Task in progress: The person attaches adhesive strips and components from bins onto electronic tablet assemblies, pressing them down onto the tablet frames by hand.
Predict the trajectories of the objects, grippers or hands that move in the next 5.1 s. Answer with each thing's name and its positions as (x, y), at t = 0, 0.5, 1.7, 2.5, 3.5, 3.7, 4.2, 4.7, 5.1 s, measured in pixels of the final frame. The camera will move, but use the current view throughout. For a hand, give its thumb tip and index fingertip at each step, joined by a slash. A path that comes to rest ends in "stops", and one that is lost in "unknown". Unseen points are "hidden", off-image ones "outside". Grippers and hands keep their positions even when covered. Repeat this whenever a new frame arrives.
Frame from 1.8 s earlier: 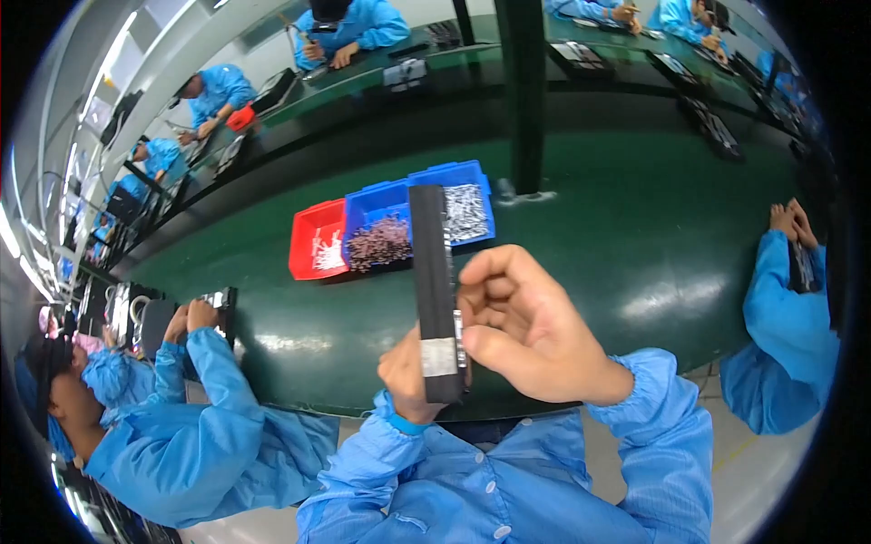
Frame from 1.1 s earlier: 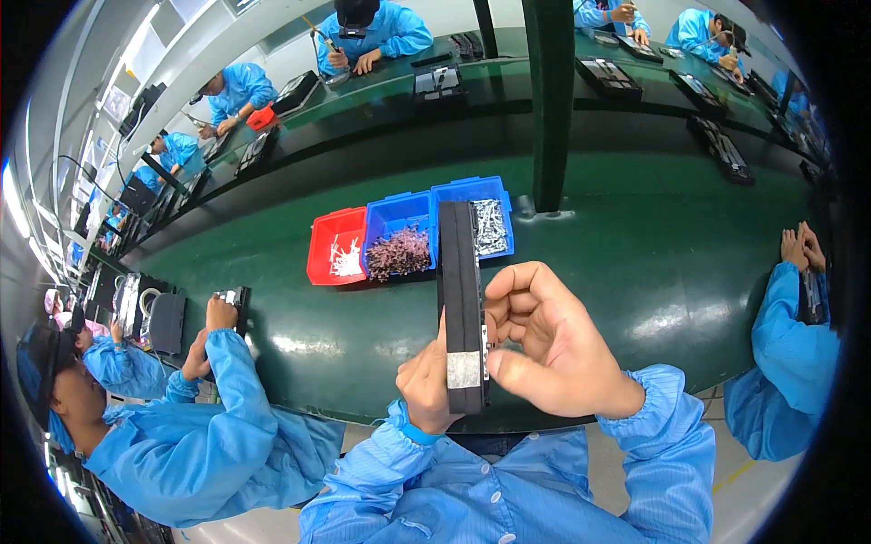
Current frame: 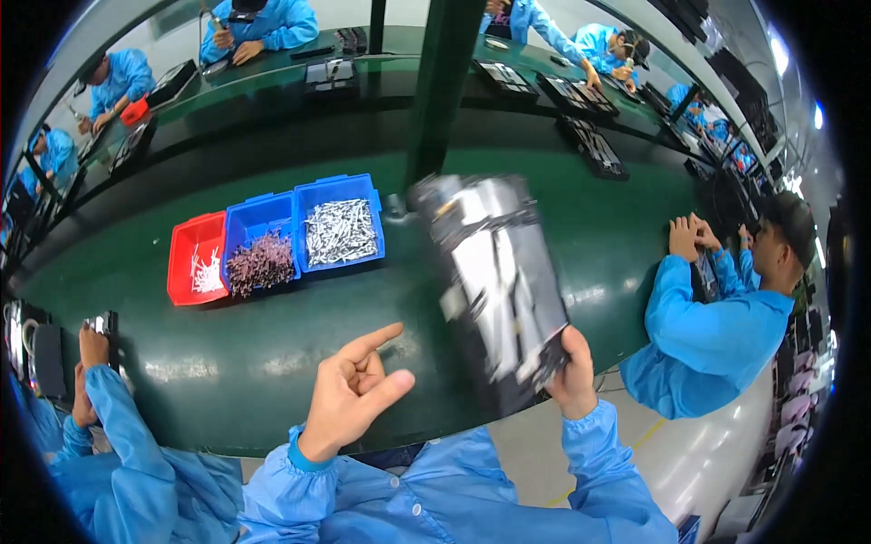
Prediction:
open tablet assembly in black holder: (497, 292) (487, 161) (305, 186) stops
open tablet assembly in black holder: (593, 147) (593, 147) (570, 148) (469, 355) (406, 366) stops
small pink-tabbed component: hidden hidden hidden hidden hidden hidden hidden (260, 261) (283, 304)
left hand: (410, 375)/(399, 333) (380, 358)/(372, 349) (377, 361)/(376, 358) (404, 392)/(389, 357) (319, 345)/(303, 309) (296, 287)/(286, 273) (290, 278)/(285, 273) (262, 267)/(262, 264) (286, 315)/(286, 310)
right hand: (567, 325)/(539, 323) (516, 189)/(507, 194) (556, 176)/(550, 173) (462, 481)/(433, 466) (431, 284)/(429, 272) (450, 257)/(438, 270) (454, 254)/(437, 271) (438, 274)/(430, 276) (428, 293)/(422, 276)

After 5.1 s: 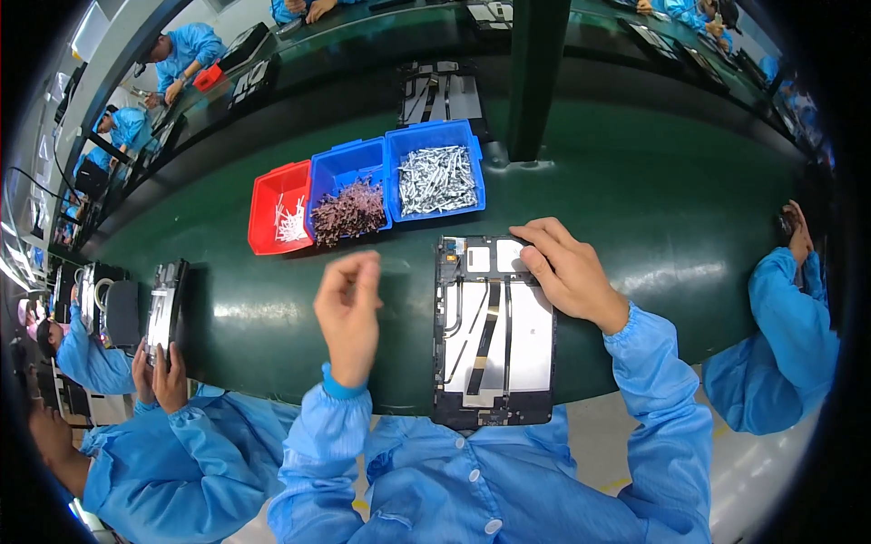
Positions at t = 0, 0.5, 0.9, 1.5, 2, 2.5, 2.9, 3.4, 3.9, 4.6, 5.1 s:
open tablet assembly in black holder: (494, 330) (495, 360) stops
small pink-tabbed component: (370, 254) (447, 346) (445, 347) (445, 338) (445, 321) stops
left hand: (372, 266)/(373, 260) (438, 351)/(440, 340) (437, 353)/(439, 342) (431, 346)/(432, 333) (434, 323)/(432, 320) stops
right hand: (527, 253)/(521, 234) (521, 287)/(526, 265) (457, 362)/(455, 333) (462, 346)/(461, 337) (462, 329)/(465, 323) (460, 330)/(465, 324) (458, 334)/(470, 326) (458, 332)/(465, 327) (457, 331)/(465, 326) (461, 339)/(469, 334) (466, 337)/(466, 333)

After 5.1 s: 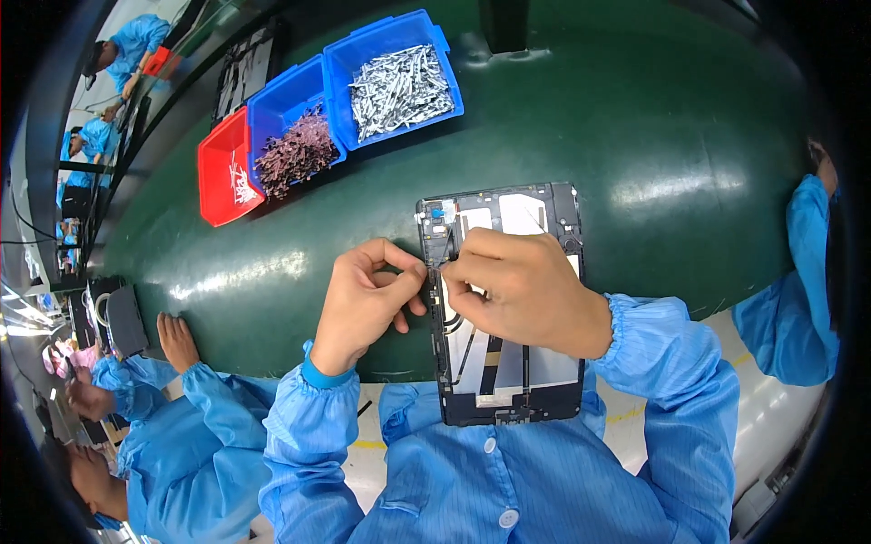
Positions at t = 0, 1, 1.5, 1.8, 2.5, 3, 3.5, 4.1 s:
open tablet assembly in black holder: (502, 305) (502, 305) (502, 305) (502, 305) (502, 305) (502, 305) (521, 332) (372, 228)
small silver button strip: hidden hidden (390, 94) (409, 230) (449, 236) (535, 217) (543, 248) (390, 449)
left hand: (423, 270)/(417, 270) (413, 256)/(405, 257) (414, 252)/(406, 256) (396, 254)/(401, 237) (332, 211)/(349, 211) (323, 242)/(319, 225) (504, 329)/(505, 305) (412, 296)/(389, 280)
right hand: (464, 285)/(462, 281) (414, 96)/(413, 95) (400, 93)/(402, 86) (423, 226)/(427, 222) (462, 231)/(466, 220) (545, 208)/(541, 215) (551, 244)/(551, 243) (403, 454)/(410, 445)

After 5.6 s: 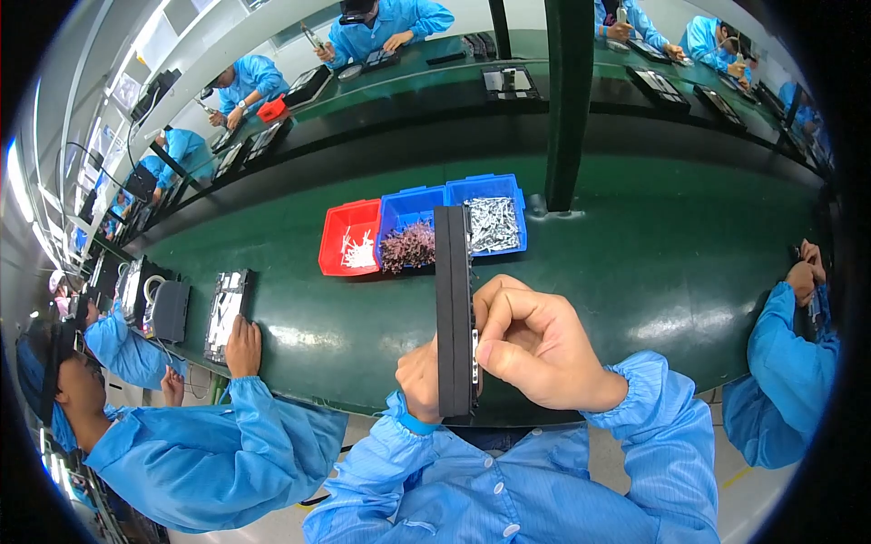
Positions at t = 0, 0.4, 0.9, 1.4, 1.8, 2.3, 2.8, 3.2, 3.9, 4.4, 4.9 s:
open tablet assembly in black holder: (455, 310) (459, 313) (465, 313) (463, 306) (463, 304) (463, 306) (463, 306) (463, 305) (458, 307) (600, 238) (591, 154)
left hand: (475, 353)/(455, 319) (468, 353)/(456, 322) (473, 350)/(454, 312) (467, 348)/(454, 311) (477, 349)/(453, 307) (477, 346)/(453, 305) (479, 349)/(450, 306) (477, 349)/(450, 305) (484, 333)/(480, 312) (419, 280)/(412, 267) (425, 248)/(422, 242)
right hand: (479, 359)/(487, 355) (484, 362)/(492, 358) (493, 335)/(493, 336) (485, 354)/(482, 300) (491, 352)/(489, 301) (491, 356)/(488, 298) (494, 370)/(487, 302) (491, 362)/(487, 296) (593, 377)/(574, 363) (692, 267)/(679, 272) (631, 181)/(630, 180)

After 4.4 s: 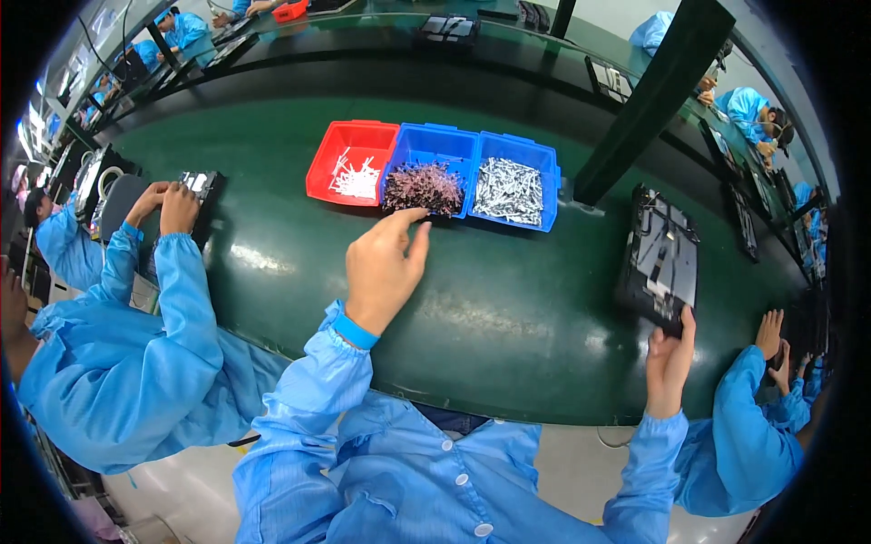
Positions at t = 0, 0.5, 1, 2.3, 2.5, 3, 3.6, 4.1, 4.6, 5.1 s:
open tablet assembly in black holder: (661, 258) (649, 165) (620, 134) stops
open tablet assembly in black holder: (744, 223) (744, 223) (744, 223) (744, 223) (744, 223) (744, 223) (744, 223) (744, 223) (719, 186) (720, 194)
small pink-tabbed component: hidden hidden hidden (503, 292) (504, 297) (508, 297) (507, 296) (520, 302) (533, 314) (534, 311)
left hand: (426, 227)/(423, 211) (441, 194)/(440, 186) (449, 186)/(450, 181) (496, 300)/(498, 284) (494, 304)/(499, 285) (501, 308)/(506, 291) (489, 299)/(496, 288) (510, 301)/(511, 293) (518, 314)/(521, 308) (520, 311)/(522, 304)
right hand: (689, 307)/(675, 306) (651, 202)/(648, 199) (635, 209)/(630, 196) (515, 305)/(516, 291) (514, 306)/(516, 297) (516, 309)/(522, 302) (537, 303)/(538, 303) (685, 237)/(685, 232) (704, 220)/(700, 214) (693, 225)/(688, 231)

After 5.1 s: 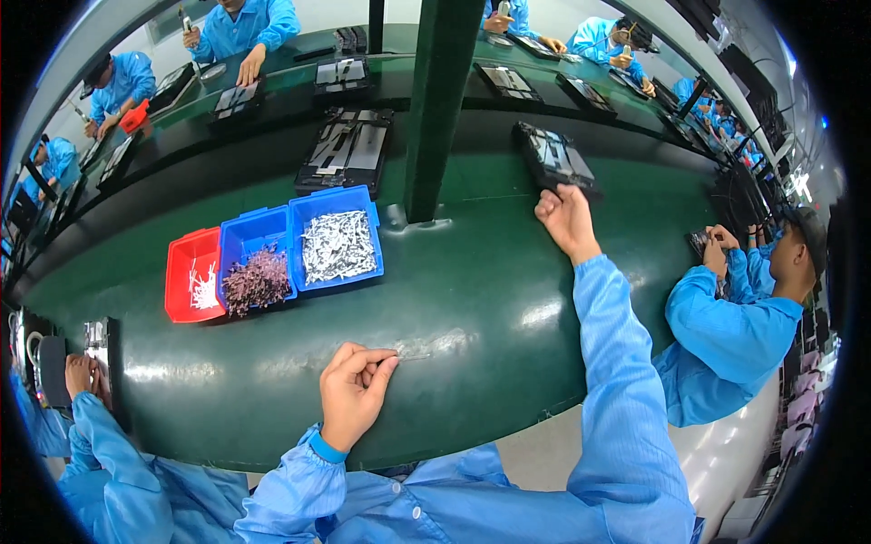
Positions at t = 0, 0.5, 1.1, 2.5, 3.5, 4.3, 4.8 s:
open tablet assembly in black holder: (555, 158) (472, 358) (427, 399) (424, 415) stops
small pink-tabbed component: (406, 356) (421, 374) (420, 391) (372, 412) (370, 392) stops
left hand: (392, 362)/(390, 355) (405, 377)/(404, 368) (413, 400)/(411, 389) (364, 415)/(363, 405) (362, 395)/(359, 393) (359, 395)/(354, 397) (361, 397)/(353, 396)
right hand: (562, 185)/(559, 194) (488, 454)/(478, 472) (482, 528)/(477, 514) (384, 422)/(381, 410) (389, 398)/(388, 393) stops

